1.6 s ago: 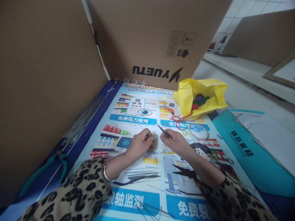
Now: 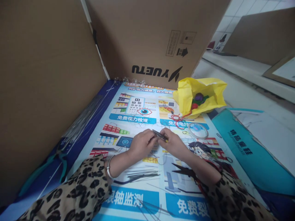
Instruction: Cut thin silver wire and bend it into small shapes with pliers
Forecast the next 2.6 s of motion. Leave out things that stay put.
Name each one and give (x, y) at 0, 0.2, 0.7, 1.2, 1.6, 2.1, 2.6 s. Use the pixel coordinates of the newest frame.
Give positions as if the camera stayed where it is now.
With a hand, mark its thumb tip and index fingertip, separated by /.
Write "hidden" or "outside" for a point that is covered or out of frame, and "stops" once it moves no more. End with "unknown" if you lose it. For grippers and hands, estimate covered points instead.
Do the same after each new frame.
left hand: (156, 139)/(157, 141) (155, 137)/(156, 139) (151, 133)/(152, 136) (151, 131)/(151, 135) (156, 135)/(150, 130) (156, 136)/(151, 131) (156, 135)/(151, 132)
right hand: (159, 140)/(162, 138) (159, 141)/(162, 139) (160, 138)/(165, 138) (162, 139)/(168, 138) stops

